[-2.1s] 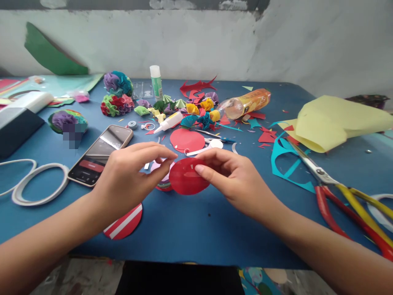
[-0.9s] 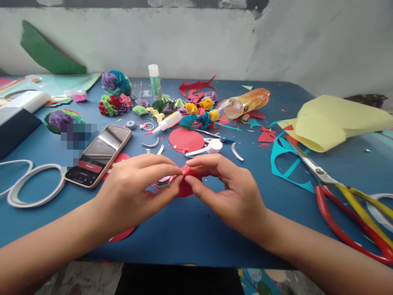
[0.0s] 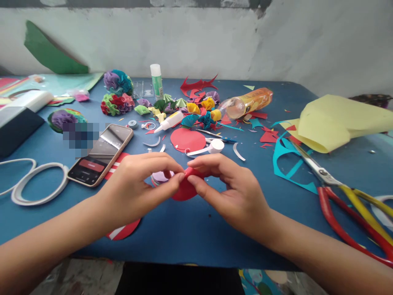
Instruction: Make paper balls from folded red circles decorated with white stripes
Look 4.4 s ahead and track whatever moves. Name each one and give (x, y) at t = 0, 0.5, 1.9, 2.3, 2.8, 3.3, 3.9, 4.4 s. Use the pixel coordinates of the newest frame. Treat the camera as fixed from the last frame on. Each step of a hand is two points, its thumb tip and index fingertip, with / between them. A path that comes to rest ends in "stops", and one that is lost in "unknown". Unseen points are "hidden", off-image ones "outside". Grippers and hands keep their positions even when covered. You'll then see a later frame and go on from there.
red paper circle: (185, 185) (187, 181) (181, 173) (177, 164) (178, 146) (190, 136) (178, 145) (159, 172)
stack of multicolored paper discs: (161, 178) (161, 178) (161, 178) (161, 178) (161, 178) (156, 161) (161, 174) (158, 188)
left hand: (182, 177)/(184, 180) (181, 177)/(184, 178) (155, 143)/(163, 137) (148, 135)/(161, 137) (159, 187)/(165, 158) (158, 170)/(163, 144) (162, 192)/(166, 146) (156, 202)/(167, 150)
right hand: (191, 180)/(188, 167) (192, 179)/(187, 170) (195, 170)/(191, 157) (202, 175)/(188, 178) (192, 159)/(181, 157) (203, 138)/(202, 132) (198, 160)/(184, 151) (182, 183)/(162, 181)

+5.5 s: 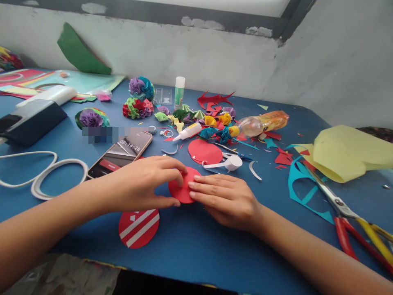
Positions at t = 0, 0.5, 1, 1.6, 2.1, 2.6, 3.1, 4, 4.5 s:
red paper circle: (185, 185) (184, 186) (189, 188) (189, 188) (190, 187) (193, 189) (171, 159) (181, 202) (181, 202)
stack of multicolored paper discs: hidden hidden hidden hidden hidden hidden (185, 166) (185, 190) (185, 190)
red paper circle with white tape stripes: (139, 227) (139, 227) (139, 227) (139, 227) (139, 227) (139, 227) (139, 227) (139, 227) (130, 224)
left hand: (176, 200)/(179, 188) (178, 201)/(192, 185) (182, 198)/(193, 190) (180, 200)/(194, 196) (182, 195)/(193, 195) (183, 197)/(204, 187) (180, 164)/(186, 145) (161, 207)/(165, 191) (137, 215)/(141, 209)
right hand: (201, 199)/(190, 197) (202, 204)/(189, 199) (208, 192)/(199, 186) (205, 197)/(197, 190) (206, 195)/(194, 191) (214, 183)/(200, 180) (196, 195)/(198, 158) (212, 170)/(207, 162) (210, 171)/(205, 164)

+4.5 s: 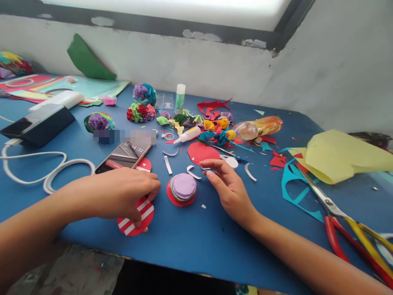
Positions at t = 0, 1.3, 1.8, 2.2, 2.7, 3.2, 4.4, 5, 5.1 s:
red paper circle with white tape stripes: (136, 216) (216, 186) (213, 194) (213, 196) (227, 170) (227, 180) (219, 207) (217, 210) (218, 210)
left hand: (141, 210)/(144, 205) (225, 184)/(218, 183) (220, 194)/(218, 201) (221, 195)/(216, 200) (209, 168)/(201, 168) (210, 179)/(206, 177) (208, 205)/(213, 212) (210, 208)/(210, 217) (212, 208)/(211, 217)
right hand: (208, 171)/(203, 165) (226, 184)/(222, 182) (227, 196)/(218, 198) (226, 195)/(221, 202) (252, 148)/(249, 156) (233, 187)/(236, 186) (223, 208)/(216, 207) stops

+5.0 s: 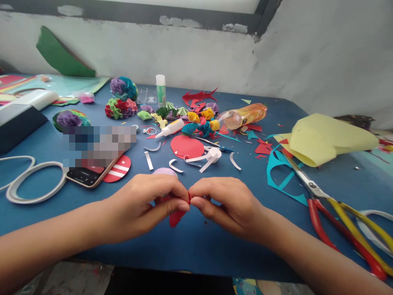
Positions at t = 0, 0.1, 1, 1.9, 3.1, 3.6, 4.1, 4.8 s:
red paper circle with white tape stripes: (179, 206) (179, 206) (181, 144) (192, 164) (182, 180) (184, 183) stops
left hand: (181, 204)/(180, 213) (182, 203)/(181, 213) (169, 154)/(166, 147) (180, 179)/(180, 176) (181, 196)/(180, 178) (180, 198)/(184, 185) (180, 198)/(184, 182) (181, 199)/(185, 181)
right hand: (193, 202)/(188, 205) (195, 201)/(188, 204) (226, 139)/(227, 150) (192, 199)/(186, 195) (192, 191)/(187, 194) (197, 195)/(189, 198) stops

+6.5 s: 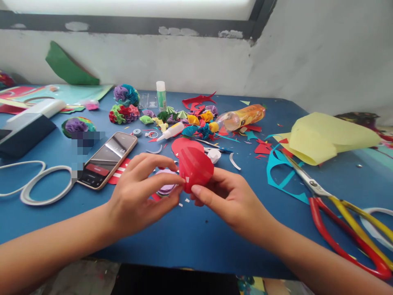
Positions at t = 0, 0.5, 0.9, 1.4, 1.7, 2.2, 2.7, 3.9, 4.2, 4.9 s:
red paper circle with white tape stripes: (195, 169) (197, 181) (198, 183) (198, 184) (199, 183) (197, 175) (189, 171) (193, 171) (187, 169) (180, 174)
left hand: (175, 182)/(181, 182) (181, 192)/(191, 193) (183, 192)/(190, 194) (183, 192)/(191, 196) (184, 193)/(189, 195) (184, 178)/(186, 164) (182, 181)/(184, 185) (187, 187)/(189, 187) (186, 186)/(189, 185) (185, 190)/(185, 191)
right hand: (191, 187)/(183, 185) (191, 196)/(190, 203) (193, 200)/(194, 207) (193, 200)/(192, 208) (193, 198)/(192, 204) (197, 190)/(190, 190) (193, 183)/(194, 173) (204, 166)/(208, 154) (207, 162)/(205, 156) (194, 187)/(187, 183)

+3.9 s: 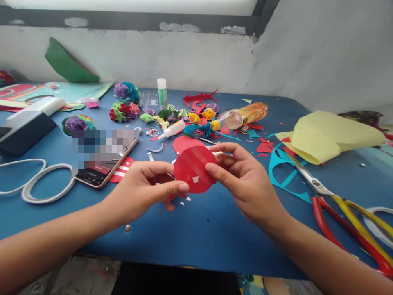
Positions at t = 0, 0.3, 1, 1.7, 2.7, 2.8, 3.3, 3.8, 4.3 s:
red paper circle with white tape stripes: (195, 170) (189, 167) (182, 172) (183, 182) (191, 167) (191, 166) (190, 159) (176, 179) (165, 178)
left hand: (189, 185)/(191, 185) (188, 184)/(191, 183) (186, 188)/(186, 189) (185, 193)/(189, 196) (185, 178)/(186, 186) (182, 173)/(184, 186) (173, 159)/(181, 164) (148, 175)/(163, 172) (144, 176)/(157, 176)
right hand: (206, 164)/(211, 152) (210, 160)/(207, 154) (196, 186)/(189, 182) (195, 190)/(190, 193) (207, 164)/(209, 166) (204, 164)/(201, 161) (204, 164)/(203, 164) (196, 176)/(181, 175) (189, 176)/(175, 174)

